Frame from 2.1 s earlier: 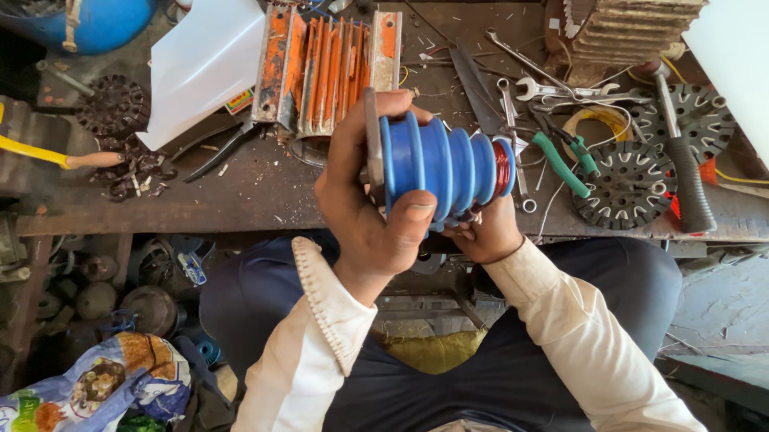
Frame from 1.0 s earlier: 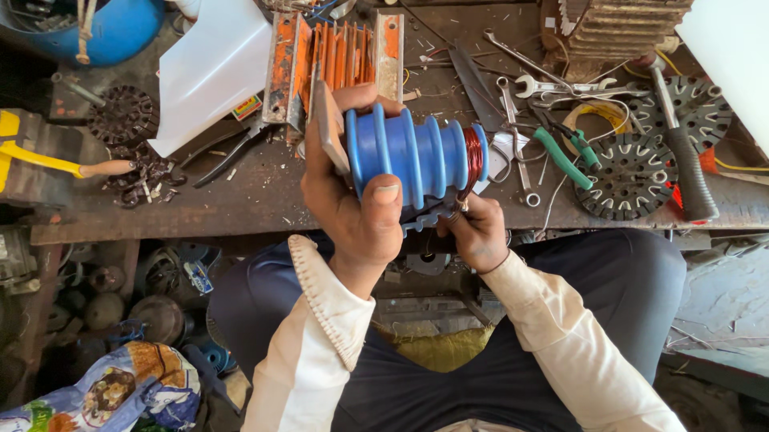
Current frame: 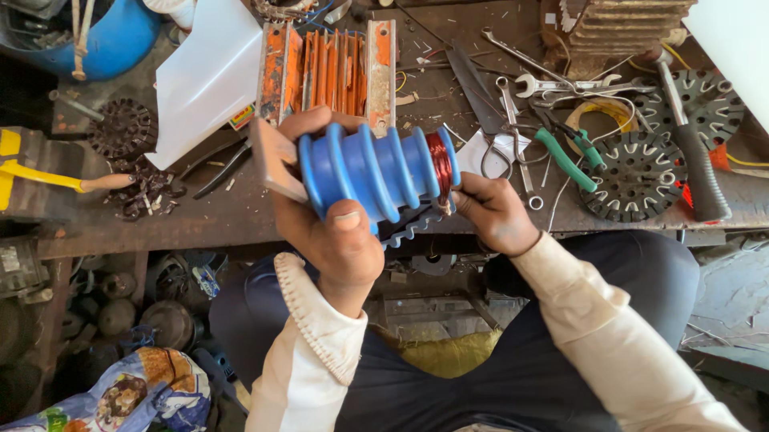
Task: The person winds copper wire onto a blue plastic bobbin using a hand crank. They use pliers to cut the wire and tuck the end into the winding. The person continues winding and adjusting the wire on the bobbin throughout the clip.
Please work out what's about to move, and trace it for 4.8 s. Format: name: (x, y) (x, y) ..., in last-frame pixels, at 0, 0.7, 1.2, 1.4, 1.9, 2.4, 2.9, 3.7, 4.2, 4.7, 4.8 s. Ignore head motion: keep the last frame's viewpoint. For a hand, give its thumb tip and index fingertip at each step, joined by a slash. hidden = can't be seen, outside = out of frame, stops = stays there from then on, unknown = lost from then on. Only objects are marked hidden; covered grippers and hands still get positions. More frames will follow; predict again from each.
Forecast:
blue stepped plastic bobbin: (370, 175) (323, 143) (365, 155) (383, 151) (350, 157) (363, 160) (369, 160) (346, 154) (351, 156) (345, 152) (358, 154)
copper wire: (441, 164) (369, 187) (406, 201) (428, 204) (398, 195) (412, 196) (412, 197) (389, 198) (399, 196) (386, 177) (401, 173)
left hand: (352, 212)/(317, 117) (284, 158)/(275, 106) (344, 174)/(303, 114) (370, 179)/(324, 111) (316, 177)/(291, 110) (344, 183)/(303, 114) (348, 179)/(309, 113) (309, 172)/(294, 102) (310, 192)/(300, 104) (304, 188)/(303, 132) (318, 186)/(307, 114)
right hand: (451, 198)/(441, 196) (448, 208)/(447, 214) (439, 164)/(440, 178) (422, 169)/(427, 180) (455, 171)/(428, 158) (515, 122)/(486, 134) (530, 118)/(496, 147) (450, 201)/(435, 176) (442, 215)/(429, 199) (456, 211)/(431, 198) (450, 206)/(429, 194)

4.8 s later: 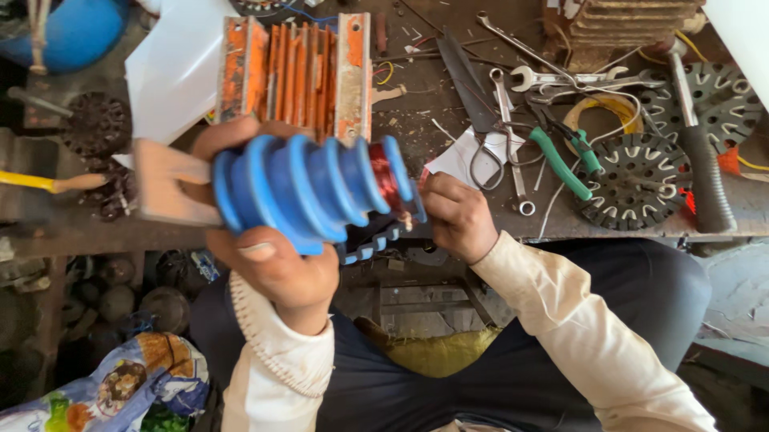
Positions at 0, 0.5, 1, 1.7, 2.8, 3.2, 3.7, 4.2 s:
blue stepped plastic bobbin: (306, 190) (263, 193) (277, 185) (271, 166) (275, 170) (277, 169) (270, 175) (274, 179)
green-handled pliers: (566, 149) (566, 149) (566, 149) (539, 138) (547, 188) (431, 290) (431, 286) (425, 295)
copper wire: (386, 178) (351, 175) (362, 166) (353, 154) (355, 154) (357, 155) (350, 159) (355, 163)
left hand: (248, 240)/(250, 140) (198, 233)/(243, 152) (206, 225)/(253, 143) (198, 196)/(226, 113) (202, 202)/(220, 110) (212, 207)/(217, 111) (207, 219)/(210, 116) (214, 224)/(211, 121)
right hand: (439, 212)/(415, 201) (426, 226)/(420, 223) (429, 219)/(407, 209) (525, 151)/(559, 134) (547, 183)/(535, 190) (435, 325)/(412, 300) (427, 319)/(408, 303) (423, 328)/(402, 309)

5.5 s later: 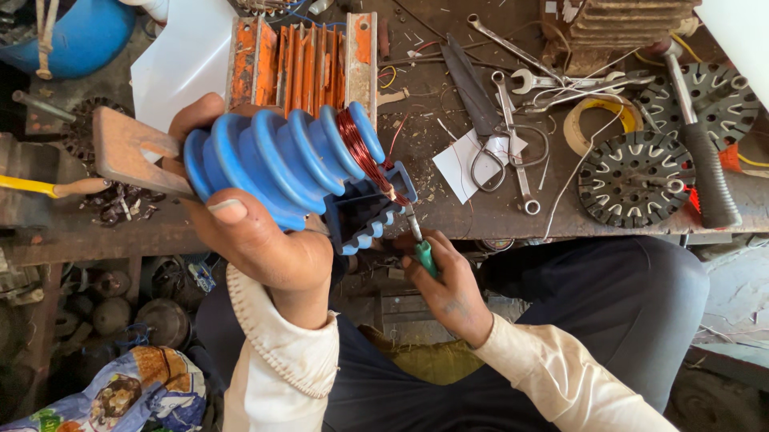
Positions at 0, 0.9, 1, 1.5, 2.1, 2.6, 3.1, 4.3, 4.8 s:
blue stepped plastic bobbin: (281, 162) (278, 162) (277, 164) (277, 165) (273, 162) (271, 165) (283, 170) (292, 155) (286, 144)
green-handled pliers: (421, 246) (423, 247) (424, 247) (424, 249) (426, 250) (417, 263) (423, 256) (404, 230) (418, 254)
copper wire: (359, 148) (357, 149) (356, 150) (355, 151) (352, 148) (349, 152) (363, 161) (367, 146) (362, 126)
left hand: (215, 198)/(221, 117) (212, 200)/(220, 116) (211, 201)/(219, 117) (209, 199)/(224, 113) (205, 194)/(219, 114) (206, 201)/(223, 111) (227, 213)/(224, 109) (225, 190)/(232, 103) (238, 172)/(222, 98)
right hand: (407, 263)/(402, 247) (409, 259)/(409, 245) (408, 256)/(411, 248) (408, 261)/(406, 243) (409, 259)/(411, 247) (412, 278)/(417, 261) (416, 273)/(415, 264) (414, 248)/(407, 209) (425, 288)/(409, 262)

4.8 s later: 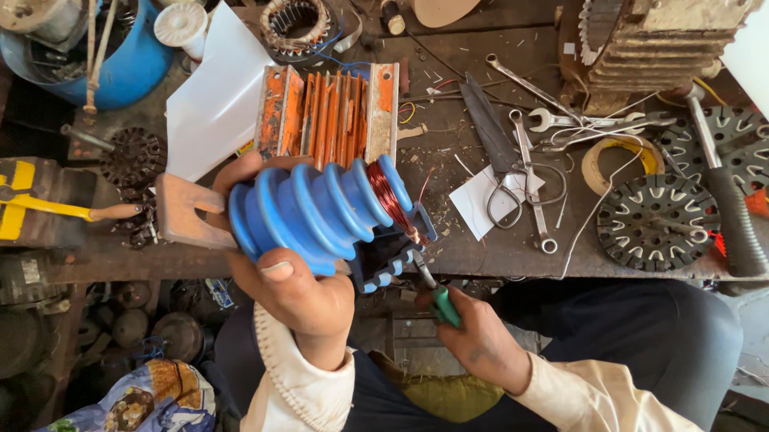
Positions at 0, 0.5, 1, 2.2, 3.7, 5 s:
blue stepped plastic bobbin: (315, 214) (314, 221) (319, 221) (321, 213) (374, 235) (390, 230)
green-handled pliers: (437, 293) (446, 289) (446, 285) (451, 281) (444, 362) (444, 362)
copper wire: (388, 196) (389, 203) (391, 202) (395, 200) (449, 210) (467, 201)
left hand: (271, 256)/(255, 163) (269, 264)/(255, 167) (274, 265)/(258, 168) (274, 257)/(262, 156) (344, 304)/(317, 152) (358, 287)/(323, 159)
right hand: (443, 327)/(428, 299) (451, 323)/(437, 286) (450, 316)/(432, 286) (448, 312)/(431, 287) (450, 284)/(447, 268) (457, 281)/(460, 276)

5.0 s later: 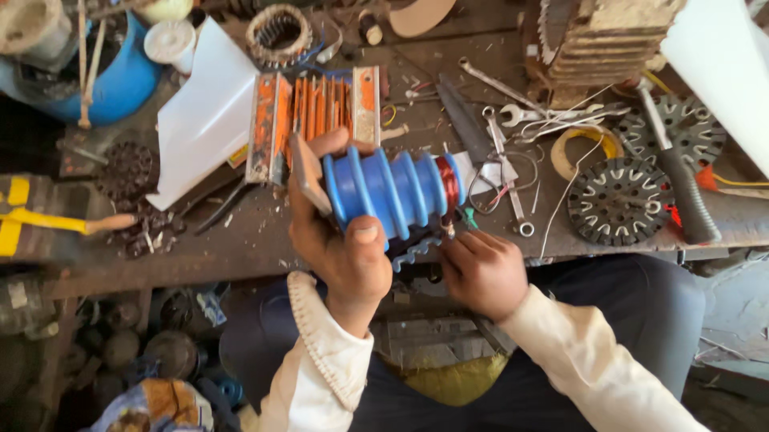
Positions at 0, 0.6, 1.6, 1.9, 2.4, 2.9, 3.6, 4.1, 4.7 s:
blue stepped plastic bobbin: (387, 190) (415, 226) (423, 238) (418, 226) (399, 216) (392, 214) (415, 247) (370, 212) (398, 242)
copper wire: (448, 184) (476, 213) (485, 240) (490, 222) (484, 197) (464, 198) (494, 227) (456, 183) (476, 227)
left hand: (365, 228)/(326, 137) (397, 270)/(369, 161) (401, 275)/(391, 167) (392, 256)/(385, 161) (372, 247)/(353, 153) (372, 245)/(342, 154) (375, 273)/(376, 175) (334, 244)/(326, 151) (360, 265)/(372, 170)
right hand: (444, 256)/(446, 250) (497, 332)/(492, 295) (580, 154)/(559, 149) (453, 174)/(446, 163) (441, 253)/(432, 247) (479, 333)/(464, 320) (442, 180)/(435, 183) (448, 301)/(434, 305) (441, 174)/(432, 174)

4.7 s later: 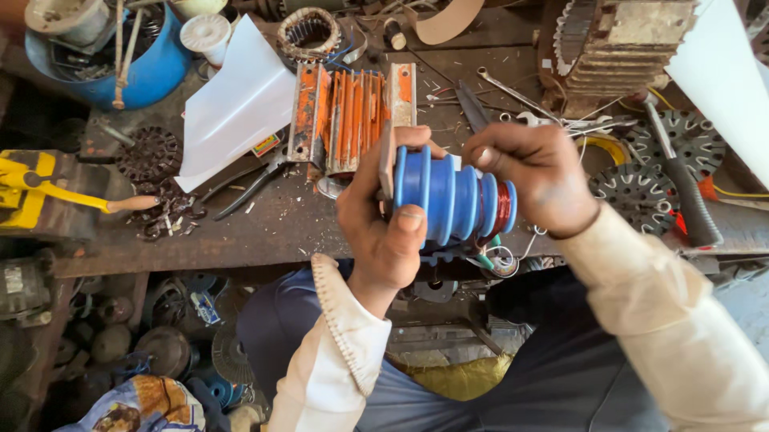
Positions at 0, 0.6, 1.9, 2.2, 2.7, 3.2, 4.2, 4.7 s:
blue stepped plastic bobbin: (447, 202) (428, 185) (469, 190) (422, 183) (416, 177) (416, 181) (433, 178) (442, 172)
copper wire: (501, 208) (477, 183) (509, 204) (485, 199) (479, 191) (479, 198) (499, 193) (503, 170)
long white string: (584, 146) (584, 146) (584, 146) (578, 183) (602, 286) (618, 251) (670, 138) (670, 138)
left hand: (419, 214)/(419, 143) (407, 214)/(378, 137) (458, 231)/(426, 132) (410, 226)/(399, 127) (401, 222)/(392, 128) (404, 225)/(395, 127) (413, 219)/(394, 133) (434, 210)/(388, 130)
right hand: (470, 158)/(462, 159) (446, 286)/(438, 282) (501, 216)/(490, 226) (524, 283)/(511, 256) (593, 359)/(589, 347) (565, 262)/(562, 242) (464, 223)/(460, 211) (453, 234)/(445, 241)

